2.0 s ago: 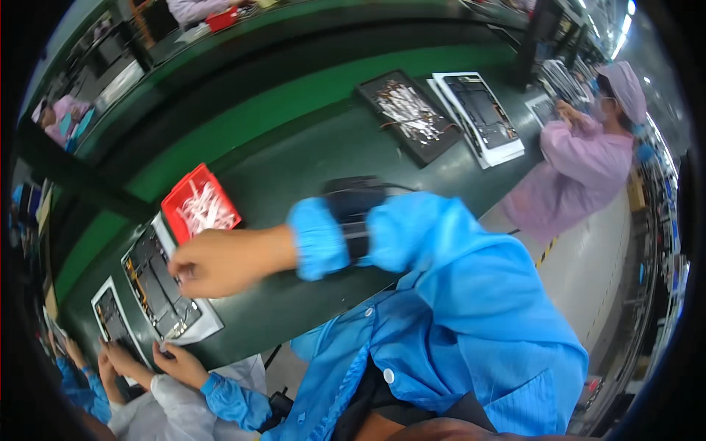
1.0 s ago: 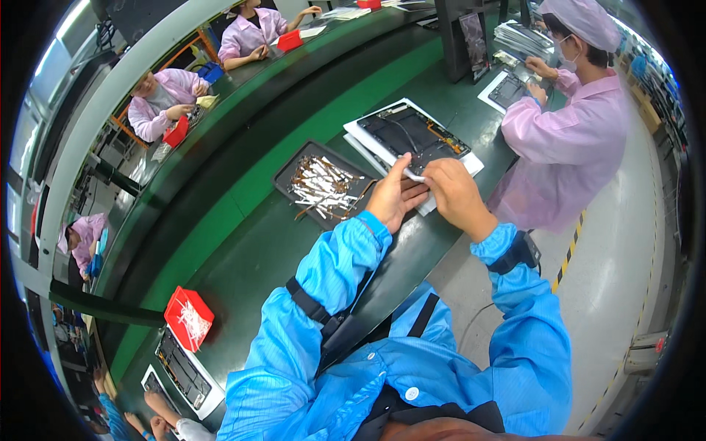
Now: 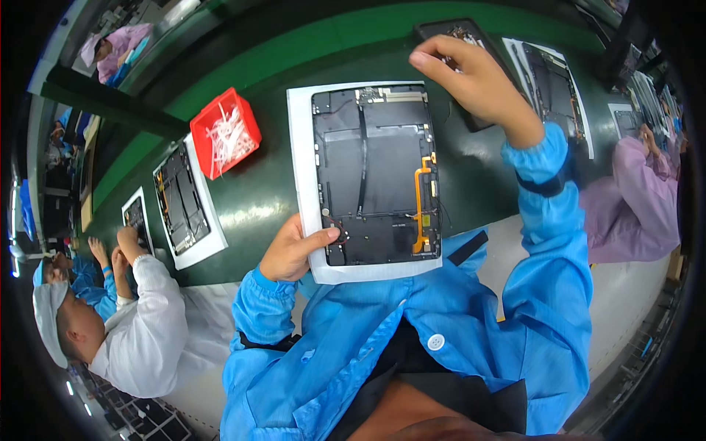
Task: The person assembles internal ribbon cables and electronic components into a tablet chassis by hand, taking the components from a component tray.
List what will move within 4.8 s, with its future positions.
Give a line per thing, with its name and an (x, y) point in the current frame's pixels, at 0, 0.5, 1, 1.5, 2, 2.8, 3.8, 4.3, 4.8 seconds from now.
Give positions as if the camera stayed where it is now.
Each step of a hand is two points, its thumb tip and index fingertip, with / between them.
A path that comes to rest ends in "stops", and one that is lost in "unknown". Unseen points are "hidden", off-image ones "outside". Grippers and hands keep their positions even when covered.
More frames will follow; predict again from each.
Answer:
black tablet chassis on white foam sheet: (375, 174) (363, 172) (371, 159) (373, 157) (370, 161) (376, 215) (368, 161) (362, 160) (362, 160)
thin brown ribbon cable: hidden hidden hidden hidden hidden hidden (451, 71) (412, 114) (359, 175)
left hand: (336, 229)/(336, 219) (344, 220)/(348, 204) (351, 214)/(357, 201) (336, 210)/(352, 204) (344, 222)/(352, 212) (314, 239)/(328, 222) (342, 187)/(347, 168) (326, 211)/(323, 195) (372, 238)/(373, 235)
right hand: (414, 61)/(416, 62) (450, 54)/(454, 47) (449, 78)/(452, 71) (418, 99)/(413, 106) (409, 107)/(400, 110) (357, 169)/(310, 87) (466, 73)/(467, 68) (445, 94)/(441, 94) (362, 201)/(360, 199)

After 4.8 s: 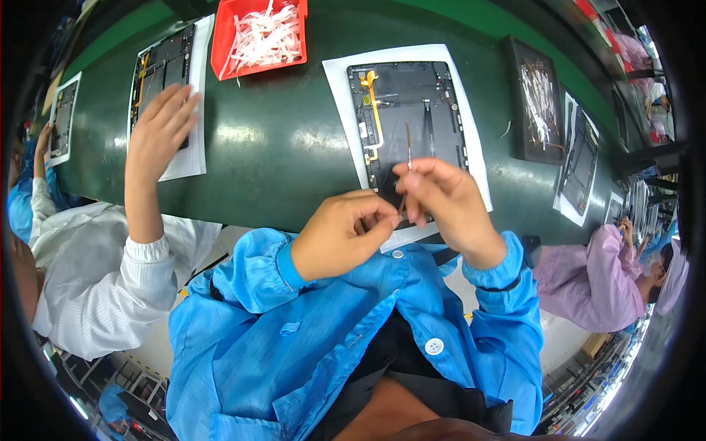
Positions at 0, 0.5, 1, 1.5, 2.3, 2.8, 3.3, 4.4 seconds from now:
thin brown ribbon cable: (409, 152) (338, 131) (410, 157) (411, 155) (413, 156) (403, 141) (409, 142) (412, 144)
left hand: (391, 224)/(391, 221) (348, 180)/(357, 174) (383, 216)/(386, 209) (382, 214)/(381, 212) (379, 215)/(379, 210) (369, 233)/(366, 215) (372, 238)/(368, 216) (373, 235)/(373, 212)
right hand: (404, 183)/(395, 177) (384, 188)/(392, 183) (389, 215)/(388, 199) (391, 210)/(390, 202) (390, 209)/(387, 206) (390, 183)/(390, 193) stops

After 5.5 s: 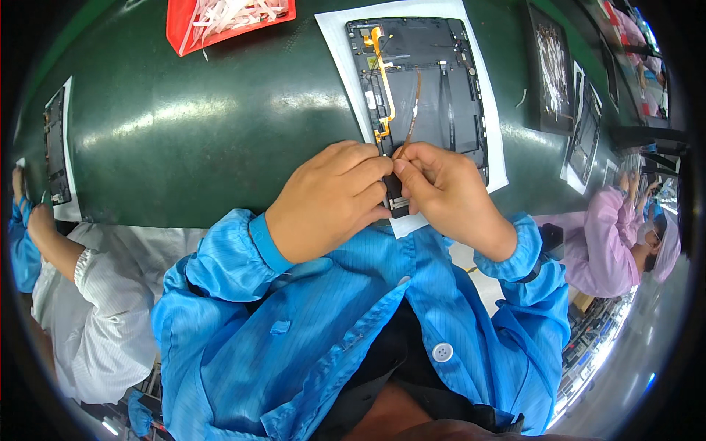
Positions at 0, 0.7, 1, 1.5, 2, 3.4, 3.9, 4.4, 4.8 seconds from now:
thin brown ribbon cable: (414, 116) (367, 182) (372, 177) (376, 184) (404, 167) (400, 145) (400, 147) (407, 113) (396, 95)
white adhesive backing strip: hidden (364, 179) (373, 166) (386, 164) (520, 81) stops
left hand: (378, 219)/(384, 188) (354, 208)/(358, 186) (362, 202)/(362, 194) (354, 200)/(361, 191) (374, 185)/(374, 166) (401, 241)/(397, 190) (402, 239)/(396, 191) (394, 228)/(396, 187) (397, 240)/(392, 194)
right hand: (399, 167)/(399, 174) (392, 182)/(391, 162) (384, 193)/(386, 177) (414, 166)/(419, 162) (521, 106)/(529, 91) (407, 132)/(409, 118) (407, 132)/(410, 120) (409, 137)/(423, 89) (429, 24)/outside

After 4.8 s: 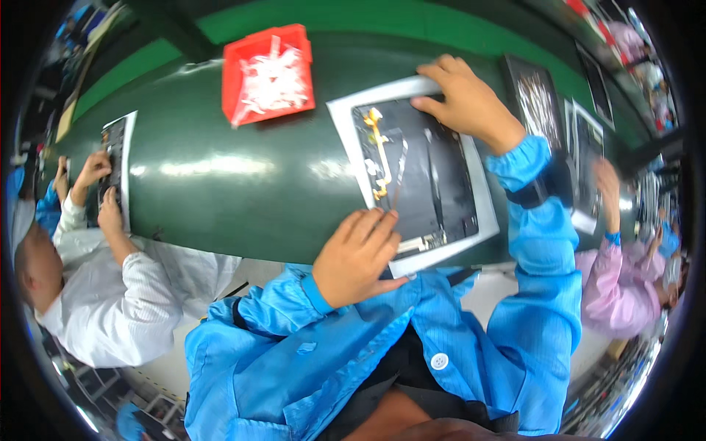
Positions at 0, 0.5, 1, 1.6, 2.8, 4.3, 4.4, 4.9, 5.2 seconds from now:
black tablet chassis on white foam sheet: (417, 174) (363, 147) (188, 151) (192, 143) stops
black tablet chassis on white foam sheet: (588, 160) (588, 160) (588, 160) (591, 171) (542, 171) (417, 152) (419, 154) (416, 150) (414, 151)
left hand: (402, 276)/(396, 237) (341, 271)/(337, 271) (163, 216)/(159, 212) (202, 190)/(191, 170) (488, 204)/(489, 183) (359, 163)/(345, 138) (363, 170)/(358, 142) (393, 255)/(397, 243) (391, 257)/(394, 246)
right hand: (425, 98)/(426, 73) (417, 38)/(420, 36) (199, 97)/(202, 91) (559, 212)/(573, 189) (618, 198)/(616, 193) (516, 108)/(521, 108) (514, 108)/(516, 105) (424, 251)/(425, 244) (421, 257)/(419, 250)

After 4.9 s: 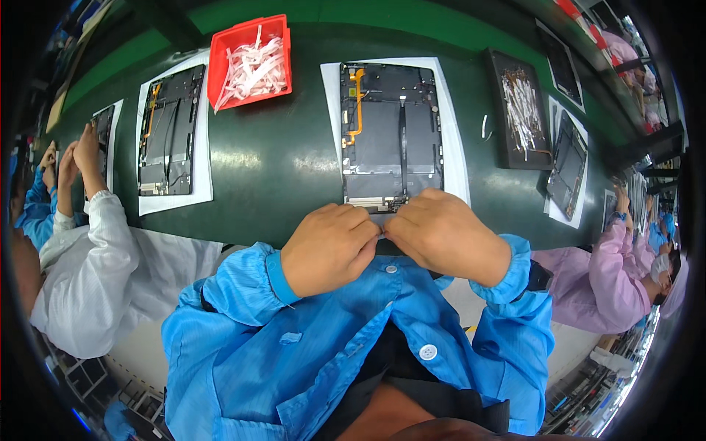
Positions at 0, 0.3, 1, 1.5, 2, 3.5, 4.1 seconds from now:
black tablet chassis on white foam sheet: (390, 136) (388, 136) (366, 137) stops
thin brown ribbon cable: (382, 234) (378, 235) (343, 119) (355, 125) (353, 146) (386, 151) (387, 152)
left hand: (369, 244)/(373, 232) (367, 246)/(369, 235) (318, 131)/(329, 130) (347, 146)/(355, 145) (340, 177)/(348, 172) (369, 249)/(362, 231) (369, 250)/(364, 230)
right hand: (400, 240)/(402, 233) (397, 246)/(396, 239) (375, 185)/(361, 170) (385, 187)/(371, 174) (396, 187)/(380, 175) (380, 194)/(381, 203) (378, 195)/(380, 203)

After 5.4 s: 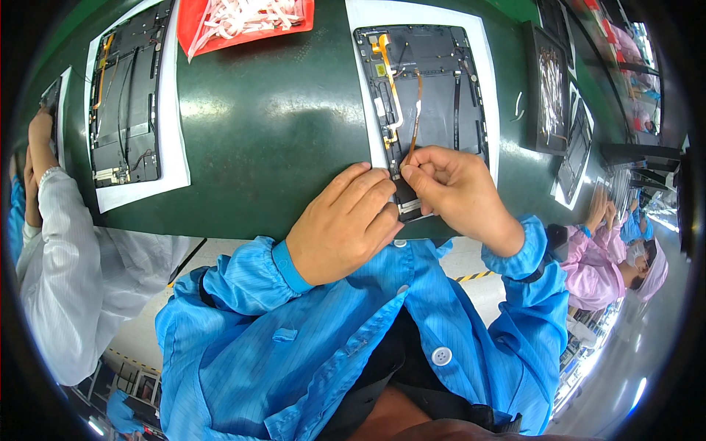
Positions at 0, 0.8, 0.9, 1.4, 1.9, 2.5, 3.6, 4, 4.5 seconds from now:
left hand: (390, 228)/(391, 208) (390, 226)/(390, 207) (390, 226)/(391, 207) (388, 227)/(391, 206) (389, 227)/(391, 206) (388, 227)/(391, 207) (389, 225)/(391, 207) (385, 227)/(390, 203) (360, 170)/(363, 153)

